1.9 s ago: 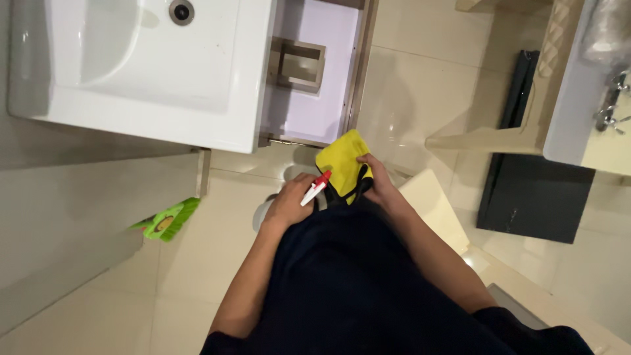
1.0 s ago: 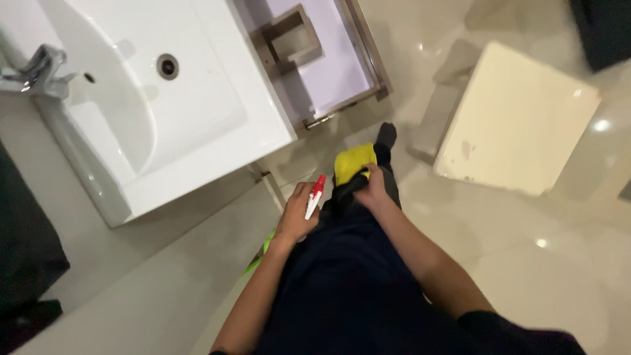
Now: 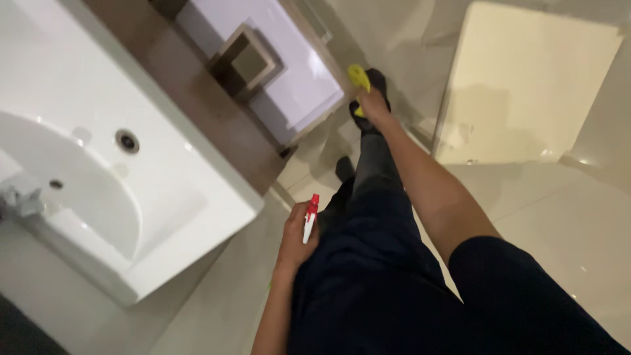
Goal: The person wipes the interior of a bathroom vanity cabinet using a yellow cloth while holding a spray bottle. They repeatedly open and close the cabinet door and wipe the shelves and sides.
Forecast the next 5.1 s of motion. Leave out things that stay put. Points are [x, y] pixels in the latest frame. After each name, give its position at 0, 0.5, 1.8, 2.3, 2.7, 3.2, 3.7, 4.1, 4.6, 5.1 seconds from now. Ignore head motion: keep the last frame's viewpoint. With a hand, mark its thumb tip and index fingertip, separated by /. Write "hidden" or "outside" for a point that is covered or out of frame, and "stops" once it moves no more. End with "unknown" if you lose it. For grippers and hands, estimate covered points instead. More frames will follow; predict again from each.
yellow cloth with black trim: [359, 85] [343, 69] outside [347, 57] [351, 78] [340, 50] [356, 86] [353, 83] [310, 15] outside
white spray bottle with red nozzle: [309, 226] [332, 107] [337, 82] [336, 86] [343, 84] [338, 97] [304, 150] [287, 177] [289, 134] [322, 96]
left hand: [313, 222]/[312, 203] [333, 102]/[328, 77] [339, 68]/[335, 56] [339, 77]/[322, 51] [341, 77]/[339, 63] [336, 87]/[324, 61] [306, 146]/[291, 113] [291, 169]/[272, 140] [293, 130]/[272, 103] [323, 89]/[298, 78]
right hand: [360, 89]/[358, 94] [348, 70]/[342, 80] outside [351, 58]/[345, 75] [351, 83]/[352, 97] [342, 47]/[338, 63] [369, 109]/[356, 87] [369, 102]/[352, 85] [334, 34]/[313, 19] outside

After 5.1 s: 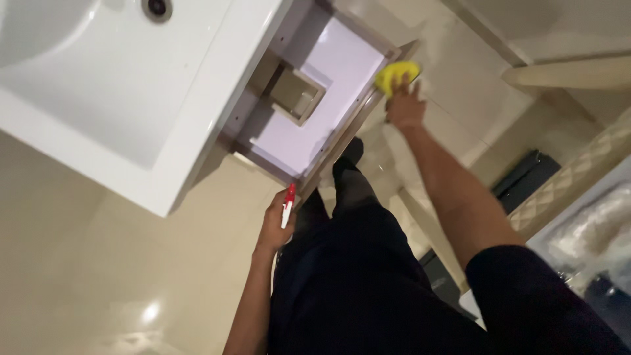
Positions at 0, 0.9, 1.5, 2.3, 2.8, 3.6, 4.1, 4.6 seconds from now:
yellow cloth with black trim: [396, 76] [331, 156] [353, 123] [356, 97] [366, 101] [449, 83] [368, 7] [379, 71]
white spray bottle with red nozzle: [286, 216] [257, 259] [257, 263] [319, 188] [379, 177] [505, 132] [480, 81] [471, 45]
left hand: [291, 214]/[293, 190] [263, 254]/[255, 232] [266, 256]/[258, 234] [341, 182]/[326, 148] [393, 161]/[372, 142] [503, 118]/[480, 112] [480, 59]/[449, 60] [458, 25]/[430, 44]
right hand: [388, 110]/[395, 76] [309, 179]/[312, 169] [336, 136]/[350, 126] [374, 91]/[361, 96] [359, 86]/[348, 93] [440, 75]/[429, 87] [362, 9]/[355, 12] [374, 78]/[380, 76]

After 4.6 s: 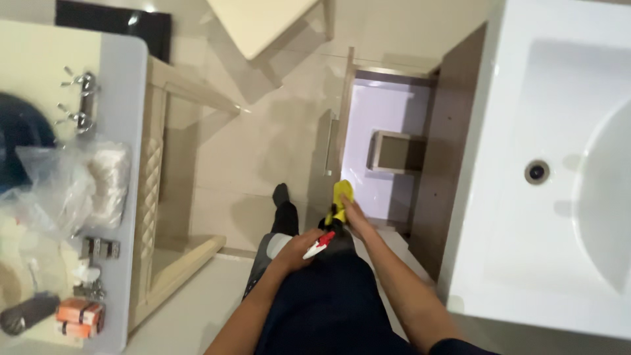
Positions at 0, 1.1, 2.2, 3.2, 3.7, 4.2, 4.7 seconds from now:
yellow cloth with black trim: [340, 199] [335, 197] [354, 217] [363, 210] [362, 195] [366, 133] [389, 123]
white spray bottle with red nozzle: [300, 248] [299, 243] [294, 220] [320, 211] [321, 217] [316, 217] [316, 214]
left hand: [316, 253]/[326, 235] [311, 248]/[322, 230] [308, 237]/[323, 225] [330, 209]/[327, 188] [332, 216]/[330, 195] stops
right hand: [342, 193]/[336, 196] [334, 195]/[329, 194] [364, 221]/[356, 214] [345, 216]/[351, 214] [348, 209]/[351, 191] [354, 143]/[358, 125] [358, 123]/[366, 118]

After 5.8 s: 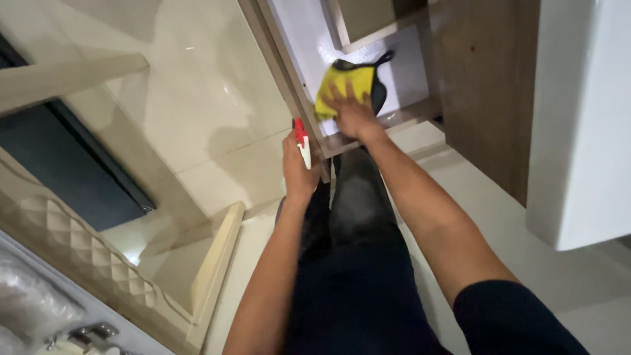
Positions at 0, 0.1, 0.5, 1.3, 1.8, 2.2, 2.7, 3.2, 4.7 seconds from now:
yellow cloth with black trim: [350, 88] [349, 98] [404, 95] [406, 96] [329, 109] [329, 113] [328, 119] [304, 74] outside
white spray bottle with red nozzle: [303, 153] [302, 155] [303, 157] [300, 158] [296, 158] [297, 155] [295, 159] [296, 165] outside
left hand: [315, 156]/[299, 128] [315, 157]/[299, 128] [315, 156]/[298, 130] [315, 154]/[297, 127] [313, 155]/[296, 128] [313, 156]/[297, 129] [312, 157]/[296, 130] [313, 160]/[295, 132] outside
right hand: [343, 117]/[329, 93] [343, 129]/[325, 107] [387, 110]/[387, 104] [389, 114]/[390, 110] [329, 103]/[324, 106] unknown

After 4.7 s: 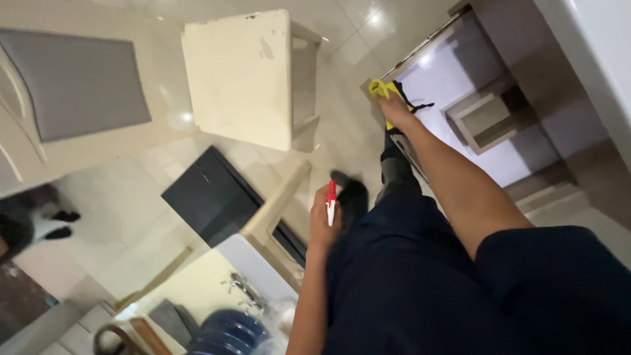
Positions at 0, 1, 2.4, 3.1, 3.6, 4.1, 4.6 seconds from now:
yellow cloth with black trim: [388, 99] [422, 192] [473, 216] [435, 167] [390, 107] [454, 193] [448, 186]
white spray bottle with red nozzle: [329, 210] [335, 175] [389, 167] [342, 99] [321, 70] [364, 100] [394, 142]
left hand: [336, 203]/[330, 185] [342, 181]/[368, 174] [399, 177]/[421, 165] [343, 113]/[367, 101] [318, 79]/[343, 72] [359, 108]/[385, 107] [387, 146]/[413, 145]
right hand: [376, 100]/[377, 99] [446, 202]/[435, 185] [455, 215]/[462, 204] [412, 163]/[420, 153] [369, 108]/[380, 97] [429, 190]/[444, 182] [425, 188]/[436, 176]

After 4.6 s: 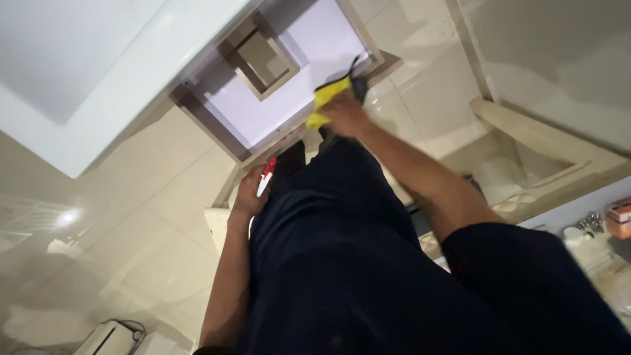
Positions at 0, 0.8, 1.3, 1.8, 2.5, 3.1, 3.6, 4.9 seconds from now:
yellow cloth with black trim: [333, 98] [374, 65] [300, 125] [244, 173] [252, 194] [281, 179] [258, 168] [345, 81]
white spray bottle with red nozzle: [262, 183] [256, 182] [214, 199] [192, 209] [194, 217] [164, 208] [128, 191] [247, 184]
left hand: [266, 188]/[267, 165] [265, 185]/[268, 162] [223, 202]/[228, 182] [197, 212]/[206, 195] [214, 220]/[219, 203] [179, 212]/[189, 198] [133, 201]/[159, 190] [249, 185]/[266, 159]
right hand: [333, 123]/[321, 112] [370, 82]/[358, 81] [301, 144]/[289, 140] [253, 181]/[249, 171] [260, 206]/[253, 188] [272, 188]/[275, 176] [251, 169]/[249, 164] [368, 65]/[352, 60]

